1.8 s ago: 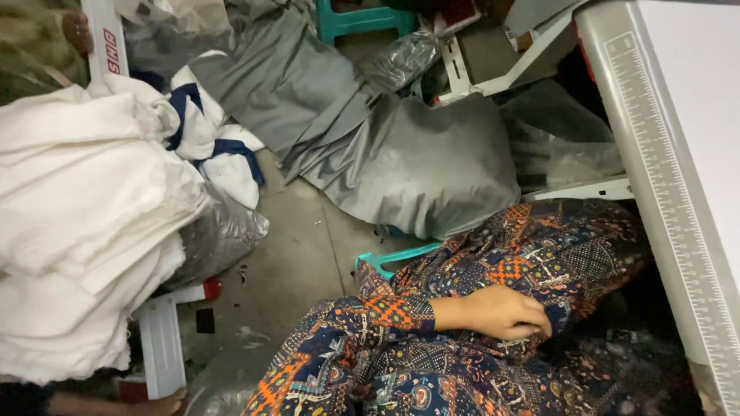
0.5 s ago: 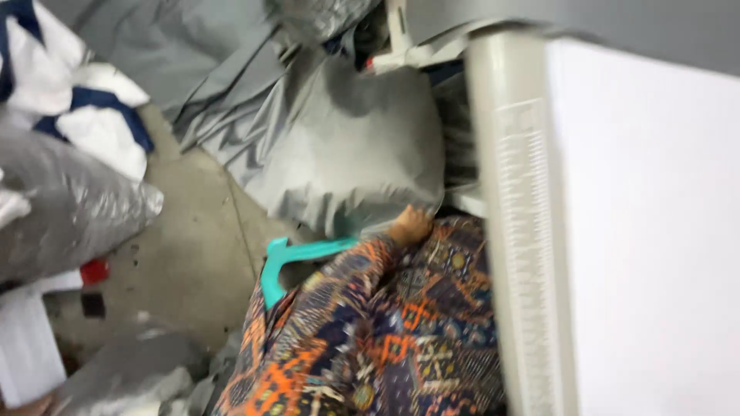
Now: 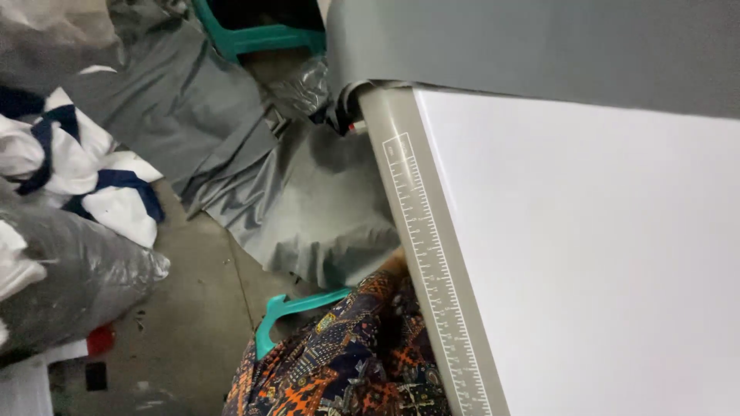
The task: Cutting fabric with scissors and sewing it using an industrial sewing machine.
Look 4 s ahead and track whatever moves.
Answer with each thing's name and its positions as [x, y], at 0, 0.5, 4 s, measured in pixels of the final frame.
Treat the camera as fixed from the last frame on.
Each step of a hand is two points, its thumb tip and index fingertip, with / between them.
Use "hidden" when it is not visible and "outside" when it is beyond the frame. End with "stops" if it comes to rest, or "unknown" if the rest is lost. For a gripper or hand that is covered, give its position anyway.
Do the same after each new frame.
large grey fabric piece: [324, 208] [347, 214] outside
left hand: [426, 255]/[428, 249] [390, 255]/[391, 252] outside

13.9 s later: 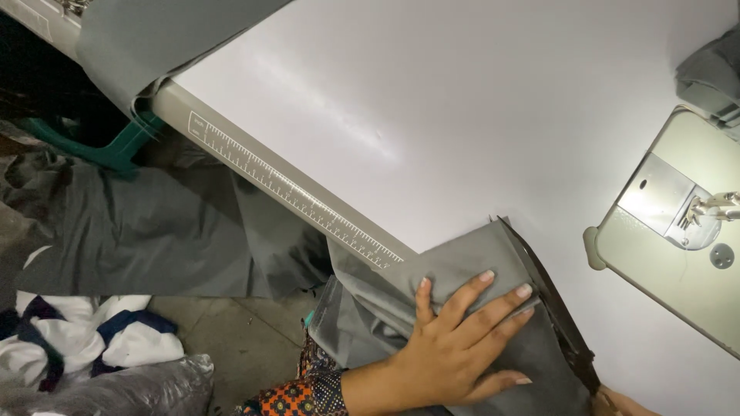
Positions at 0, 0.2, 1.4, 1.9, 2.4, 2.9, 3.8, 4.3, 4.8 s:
large grey fabric piece: [462, 289] [463, 288] [549, 308] [562, 254] [497, 209] [466, 199] [471, 194] [491, 197] [698, 364]
tapered dark grey fabric panel: [156, 35] [156, 35] [156, 35] [156, 35] [156, 35] outside outside outside hidden
tailor scissors with brass handles: [578, 358] [577, 364] outside stops
left hand: [528, 376]/[522, 307] [528, 379]/[520, 308] [599, 275]/[626, 200] [567, 119]/[562, 34] [423, 32]/outside outside outside outside [359, 269]/[351, 215]
right hand: [688, 409]/[682, 397] [665, 401]/[657, 389] unknown

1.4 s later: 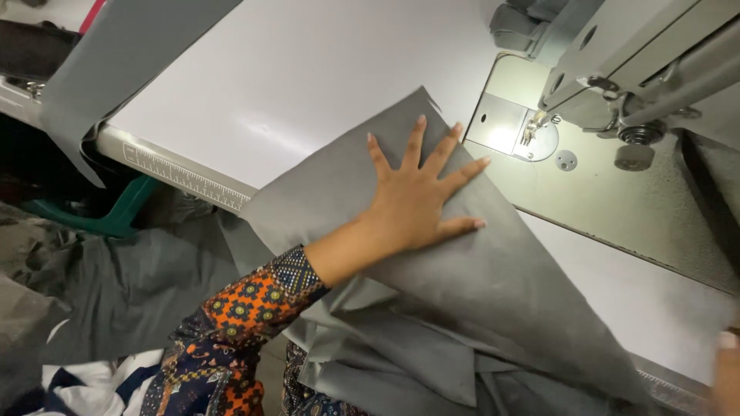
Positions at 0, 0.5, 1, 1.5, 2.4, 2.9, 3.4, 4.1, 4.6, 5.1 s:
large grey fabric piece: [445, 260] [439, 210] [406, 198] [400, 204] [388, 193] [398, 189] [462, 231] stops
tapered dark grey fabric panel: [133, 52] [133, 52] [133, 52] [76, 19] [96, 19] outside outside [491, 330] [496, 314] [497, 300]
left hand: [482, 225]/[485, 160] [420, 110]/[399, 53] [299, 72]/[262, 24] outside [212, 26]/[217, 32] outside [155, 178]/[124, 135] [542, 294]/[567, 252] [489, 303]/[505, 224] [532, 291]/[572, 271]

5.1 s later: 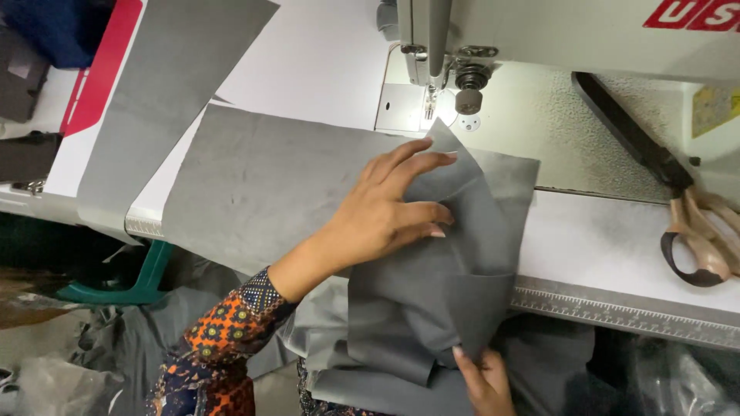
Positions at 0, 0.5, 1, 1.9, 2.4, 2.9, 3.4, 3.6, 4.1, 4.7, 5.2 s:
large grey fabric piece: [277, 191] [277, 191] [277, 191] [277, 191] [277, 191] [268, 199] [225, 197] [210, 200] [203, 196] [223, 170] [234, 156]
tapered dark grey fabric panel: [434, 266] [470, 275] [440, 254] [420, 244] [424, 251] [414, 239] [363, 221] [364, 220] [364, 219] [362, 207] [365, 201]
left hand: [438, 244]/[454, 212] [461, 193]/[456, 154] [395, 154]/[384, 148] [349, 156]/[336, 151] [472, 233]/[481, 174] [504, 261]/[520, 187] [440, 219]/[453, 156] [439, 217]/[450, 155] [438, 217]/[447, 156] [437, 215]/[450, 160] [438, 208]/[453, 155]
right hand: [459, 350]/[454, 339] [449, 362]/[447, 353] [449, 366]/[449, 349] [485, 328]/[483, 341] [486, 326]/[483, 336] [495, 335]/[492, 335] [611, 323]/[613, 324] [617, 323]/[612, 322] [611, 317]/[612, 312] [609, 316]/[617, 314] [614, 321]/[625, 313]

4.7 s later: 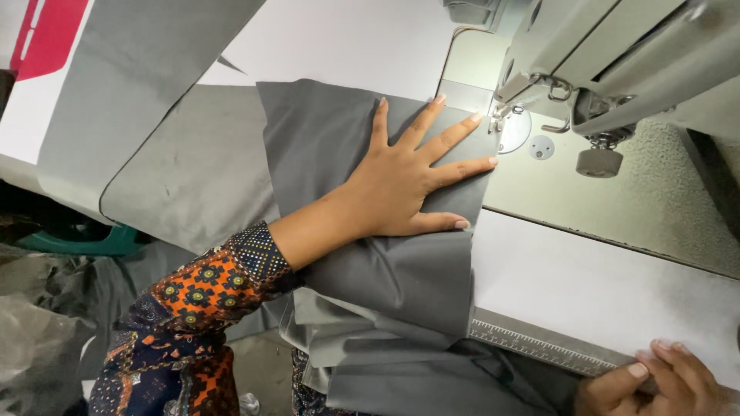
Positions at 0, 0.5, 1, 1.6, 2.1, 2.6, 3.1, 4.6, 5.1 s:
large grey fabric piece: [208, 168] [227, 145] [220, 156] [208, 210] outside [521, 410] [253, 216] [249, 223] [255, 247]
tapered dark grey fabric panel: [376, 208] [380, 200] [385, 205] [386, 223] [418, 192] [403, 182] [421, 226] [421, 238] [425, 241]
left hand: [467, 229]/[492, 165] [469, 221]/[495, 159] [479, 211]/[478, 130] [479, 192]/[480, 93] [373, 231]/[368, 172] [375, 217]/[373, 165] [345, 265]/[333, 240] [351, 267]/[334, 269] [399, 291]/[385, 273]
right hand: [640, 362]/[646, 357] [638, 362]/[650, 354] [661, 385]/[661, 380] [669, 386]/[664, 376] outside/[449, 391] [427, 411]/[422, 386] [472, 368]/[484, 347] [438, 389]/[451, 392] [440, 380]/[453, 383]

